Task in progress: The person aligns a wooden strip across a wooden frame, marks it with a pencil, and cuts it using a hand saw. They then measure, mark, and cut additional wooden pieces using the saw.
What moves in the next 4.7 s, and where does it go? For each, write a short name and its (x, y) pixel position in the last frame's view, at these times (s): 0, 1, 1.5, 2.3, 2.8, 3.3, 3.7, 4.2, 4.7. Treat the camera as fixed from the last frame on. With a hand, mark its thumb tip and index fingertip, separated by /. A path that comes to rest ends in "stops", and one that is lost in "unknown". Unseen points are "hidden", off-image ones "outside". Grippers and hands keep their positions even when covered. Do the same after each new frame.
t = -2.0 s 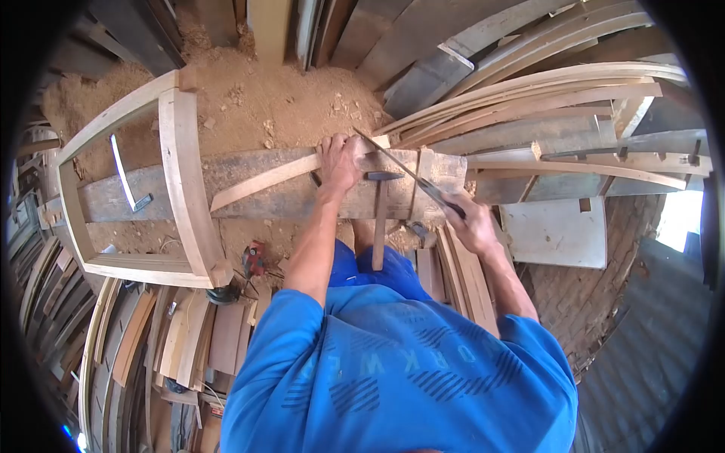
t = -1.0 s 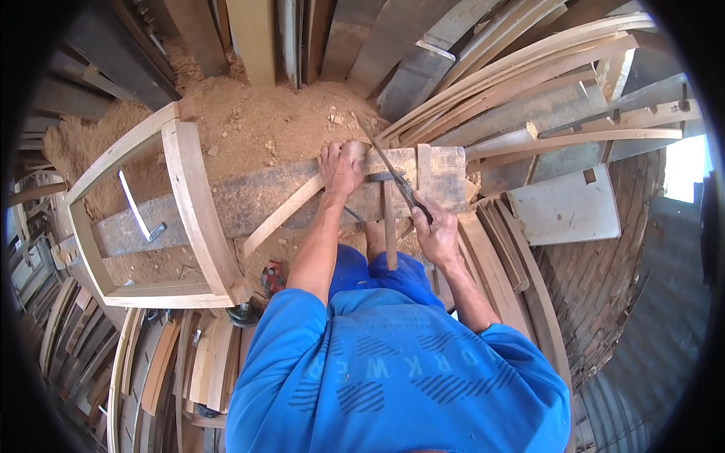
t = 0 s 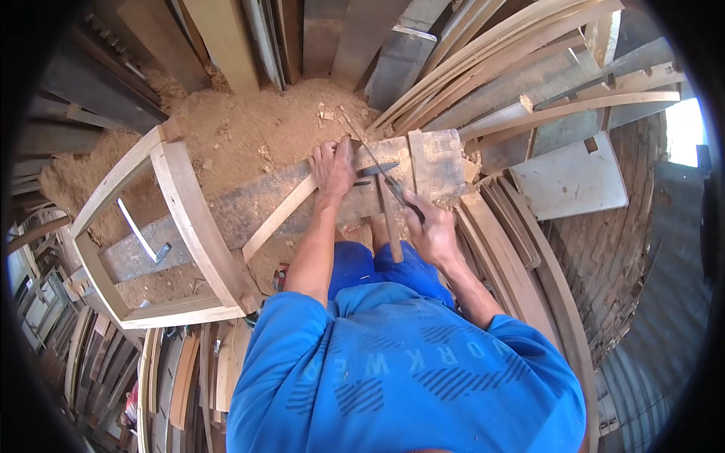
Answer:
hand saw: (387, 178) (360, 147) (406, 127) (269, 210) (289, 181) (282, 182) (314, 174) (325, 191) (325, 185)
short pointed wooden strip: (294, 202) (290, 206) (290, 203) (243, 248) (279, 243) (269, 248) (265, 233) (269, 237) (268, 241)
left hand: (347, 157)/(347, 137) (346, 155)/(349, 139) (344, 154)/(335, 128) (171, 275)/(175, 262) (245, 295)/(240, 303) (300, 221)/(279, 203) (285, 203)/(271, 191) (291, 204)/(273, 189) (298, 197)/(283, 182)
right hand: (405, 207)/(405, 191) (390, 168)/(387, 154) (439, 169)/(439, 151) (316, 248)/(320, 231) (314, 196)/(321, 198) (297, 196)/(306, 198) (333, 198)/(325, 164) (346, 201)/(343, 182) (362, 203)/(356, 183)

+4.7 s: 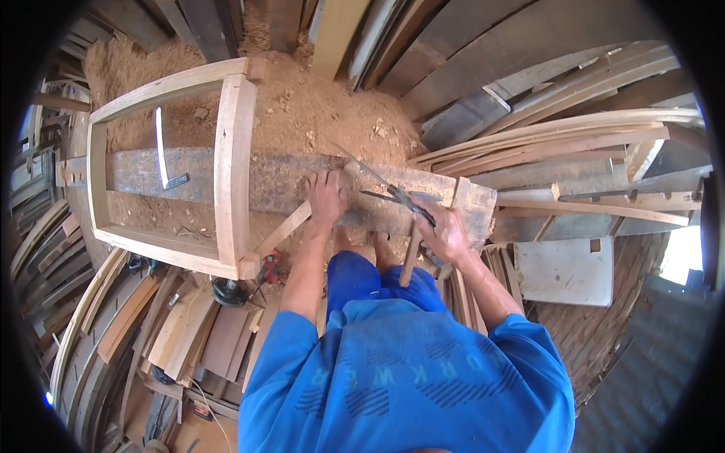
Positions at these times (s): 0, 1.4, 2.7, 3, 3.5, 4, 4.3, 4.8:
hand saw: (391, 188) (389, 186) (385, 181) (402, 191) (394, 185) (452, 176) (456, 188) (450, 199)
short pointed wooden strip: (298, 217) (296, 211) (289, 213) (291, 213) (298, 209) (313, 205) (335, 180) (294, 172)
left hand: (343, 190)/(338, 170) (352, 183)/(345, 169) (352, 183)/(346, 171) (352, 181)/(346, 169) (354, 181)/(346, 169) (356, 179)/(346, 165) (355, 163)/(341, 149) (284, 100)/(283, 102)
right hand: (418, 216)/(418, 198) (416, 212)/(413, 191) (405, 198)/(397, 177) (426, 209)/(419, 188) (413, 202)/(407, 181) (462, 234)/(465, 208) (432, 255)/(434, 237) (309, 245)/(330, 236)

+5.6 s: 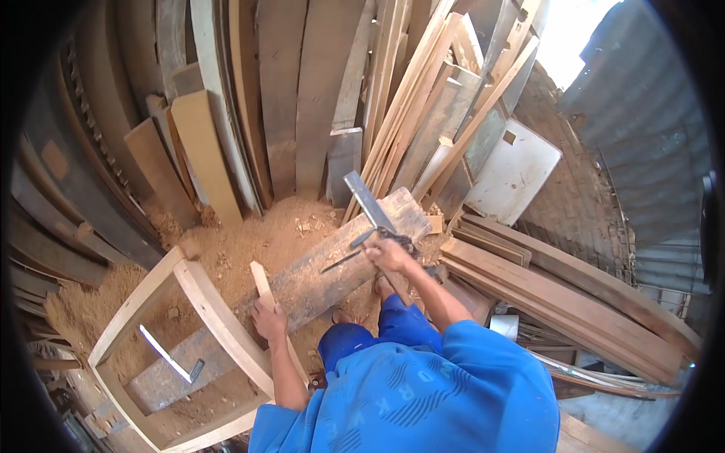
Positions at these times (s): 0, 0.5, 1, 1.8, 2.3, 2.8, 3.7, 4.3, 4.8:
hand saw: (372, 210) (375, 221) (375, 221) (375, 221) (375, 221) (359, 204) (321, 218) stops
short pointed wooden strip: (275, 317) (287, 295) stops
long thin wooden slat: (487, 108) (487, 108) (480, 118) (462, 131) (378, 218) (358, 185) stops
left hand: (279, 307)/(259, 300) (334, 281)/(298, 287) (331, 277)/(293, 293) (335, 276)/(298, 284) (278, 220)/(258, 219) (304, 280)/(276, 265) (348, 267)/(313, 260) stops
right hand: (369, 252)/(369, 249) (452, 171)/(453, 169) (479, 110)/(492, 114) (459, 116)/(460, 107) (358, 250)/(350, 231) (385, 213)/(388, 192) (381, 197)/(378, 188) (404, 95)/(411, 89) (407, 94)/(409, 95)

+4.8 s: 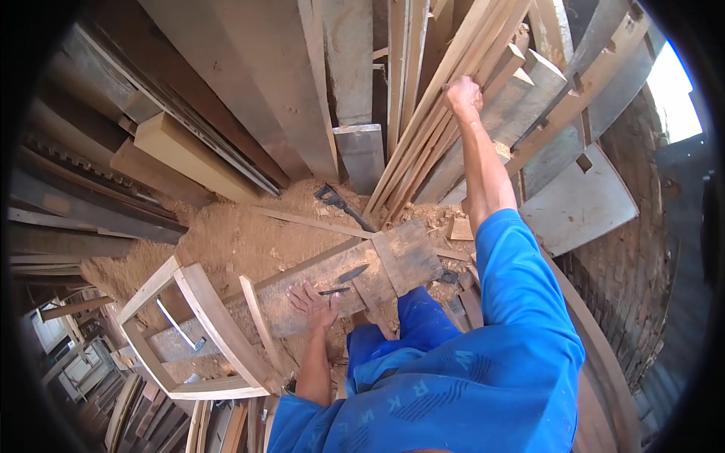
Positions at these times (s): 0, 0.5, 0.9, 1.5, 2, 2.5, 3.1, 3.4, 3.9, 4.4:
long thin wooden slat: (334, 228) (334, 228) (334, 228) (334, 228) (334, 228) (348, 222) (381, 198) (495, 190) (510, 145) (518, 115)
long pale wooden slat: (459, 102) (479, 105) (349, 273) (169, 339) (209, 269) (231, 328) (199, 255) (237, 208) (275, 276) (262, 301)
left hand: (336, 296)/(302, 282) (338, 297)/(303, 281) (321, 296)/(284, 277) (207, 383)/(203, 361) (296, 340)/(296, 342) (302, 324)/(303, 330) (305, 323)/(308, 326) (307, 323)/(307, 324) (303, 329)/(302, 326) (283, 357)/(271, 349)
right hand: (449, 85)/(455, 86) (484, 101)/(474, 104) (442, 242)/(323, 172) (422, 246)/(415, 207) (425, 261)/(424, 256) (384, 243)/(383, 237) (439, 220)/(440, 216) (480, 200)/(479, 194) (408, 212)/(408, 204) (266, 342)/(269, 334)

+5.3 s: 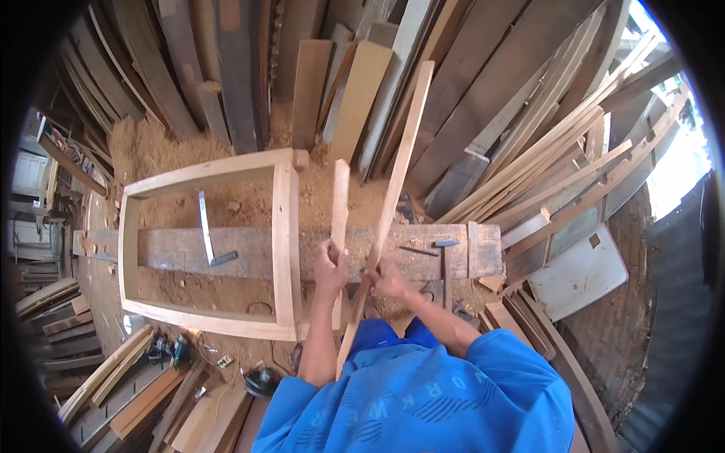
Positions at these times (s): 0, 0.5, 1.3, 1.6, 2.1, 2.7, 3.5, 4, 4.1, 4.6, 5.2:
hand saw: (408, 211) (408, 211) (408, 211) (408, 211) (408, 211) (408, 211) (408, 211) (408, 211) (408, 211) (409, 220) (403, 187)
short pointed wooden strip: (339, 226) (366, 207) (384, 234) (395, 234) (398, 237) (387, 231) (377, 250) (377, 247) (379, 247) (378, 241) (376, 248)
long pale wooden slat: (389, 210) (370, 195) (393, 229) (398, 237) (395, 250) (382, 257) (357, 283) (355, 282) (360, 272) (360, 246) (357, 274)
wooden-handled hammer: (446, 270) (446, 270) (446, 270) (446, 270) (446, 270) (446, 270) (486, 259) hidden hidden hidden hidden
left hand: (344, 251)/(332, 242) (375, 216)/(373, 207) (406, 221)/(392, 207) (418, 231)/(402, 210) (420, 228)/(403, 210) (401, 218)/(385, 203) (393, 241)/(384, 225) stops
right hand: (366, 273)/(369, 271) (346, 333)/(340, 311) (351, 327)/(344, 318) (356, 324)/(351, 302) (361, 326)/(354, 315) (398, 302)/(402, 284) (485, 281)/(492, 271) (420, 189)/(421, 187) (410, 191)/(410, 189) (393, 199)/(397, 200) (415, 188)/(411, 182)

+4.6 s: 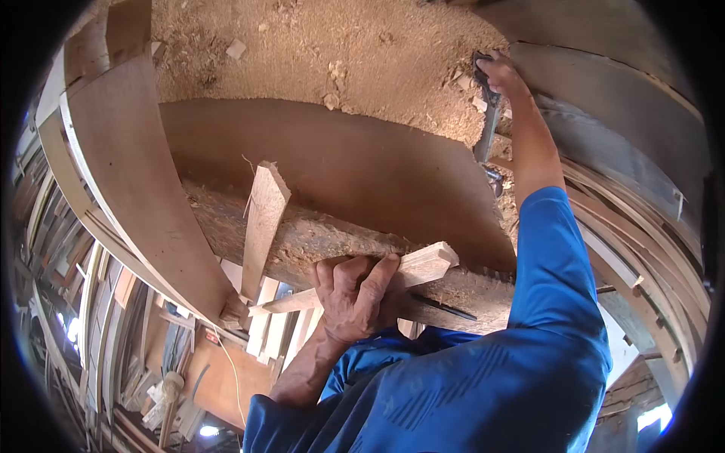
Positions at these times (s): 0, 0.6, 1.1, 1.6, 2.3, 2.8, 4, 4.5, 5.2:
hand saw: (488, 108) (523, 141) outside (459, 377) (440, 373) (449, 338) (452, 315) (453, 310) (525, 336)
short pointed wooden strip: (362, 281) (349, 303) (351, 304) (355, 302) (355, 298) (344, 300) stops
long pale wooden slat: (306, 299) (290, 342) (296, 335) (300, 333) (300, 332) (300, 331) (297, 330) (299, 329) (291, 328)
left hand: (393, 280)/(395, 257) (400, 289)/(390, 266) (405, 296)/(393, 276) (400, 289)/(399, 269) (398, 277)/(402, 260) (398, 282)/(398, 260) (402, 277)/(401, 257) (405, 274)/(401, 250) (407, 297)/(378, 273)
right hand: (479, 57)/(486, 58) (555, 197)/(560, 163) outside (439, 446)/(464, 422) (429, 436)/(446, 425) (438, 413)/(458, 392) (435, 404)/(454, 379) (452, 388)/(473, 365) (461, 392)/(497, 384)

